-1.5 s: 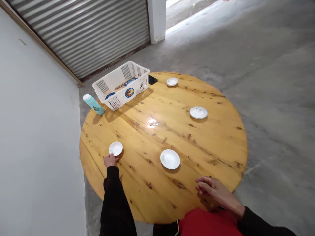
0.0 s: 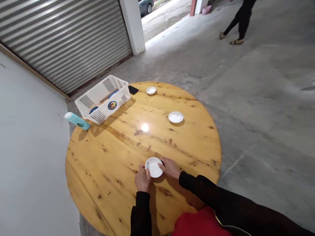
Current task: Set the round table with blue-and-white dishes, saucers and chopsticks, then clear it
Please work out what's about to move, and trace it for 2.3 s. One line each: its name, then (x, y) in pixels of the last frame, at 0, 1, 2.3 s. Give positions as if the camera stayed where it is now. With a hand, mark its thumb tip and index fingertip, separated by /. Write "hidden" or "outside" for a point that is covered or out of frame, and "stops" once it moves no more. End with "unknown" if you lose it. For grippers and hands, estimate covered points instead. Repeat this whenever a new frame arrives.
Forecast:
small white saucer: (154, 167) (182, 197) (241, 145)
left hand: (147, 169)/(146, 168) (172, 197)/(176, 198) (231, 147)/(236, 151)

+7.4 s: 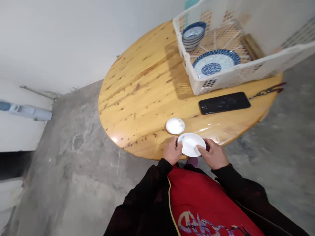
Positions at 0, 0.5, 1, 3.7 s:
small white saucer: (191, 145) (176, 128) (174, 126) outside
left hand: (181, 142)/(183, 140) (168, 128)/(169, 126) (166, 128)/(167, 122) unknown
right hand: (197, 144)/(198, 142) (182, 127)/(185, 126) (182, 126)/(182, 122) outside

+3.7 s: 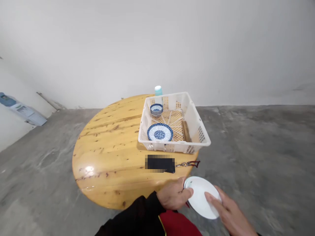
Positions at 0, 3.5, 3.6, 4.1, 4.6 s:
small white saucer: (203, 197) (177, 111) stops
right hand: (204, 190)/(202, 187) (225, 167)/(225, 169) (218, 170)/(220, 173) (236, 189)/(234, 191) (261, 217)/(254, 217)

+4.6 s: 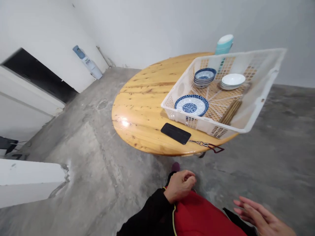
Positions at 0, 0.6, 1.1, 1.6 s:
left hand: (193, 180)/(196, 179) (188, 190)/(192, 190) (156, 174)/(160, 173) (143, 156)/(148, 156)
right hand: (243, 201)/(237, 200) (227, 203)/(226, 201) (178, 185)/(181, 184) (161, 171)/(162, 169)

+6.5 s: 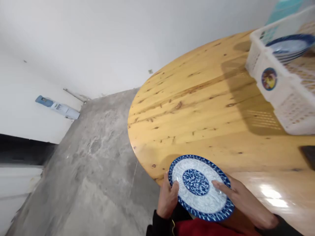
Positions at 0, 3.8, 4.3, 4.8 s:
blue-and-white patterned plate: (199, 186) (177, 103) (176, 94) (186, 145)
left hand: (177, 181)/(175, 171) (165, 103)/(167, 103) (163, 95)/(166, 89) (173, 135)/(178, 129)
right hand: (208, 178)/(205, 174) (189, 110)/(193, 108) (188, 105)/(192, 104) (196, 159)/(198, 157)

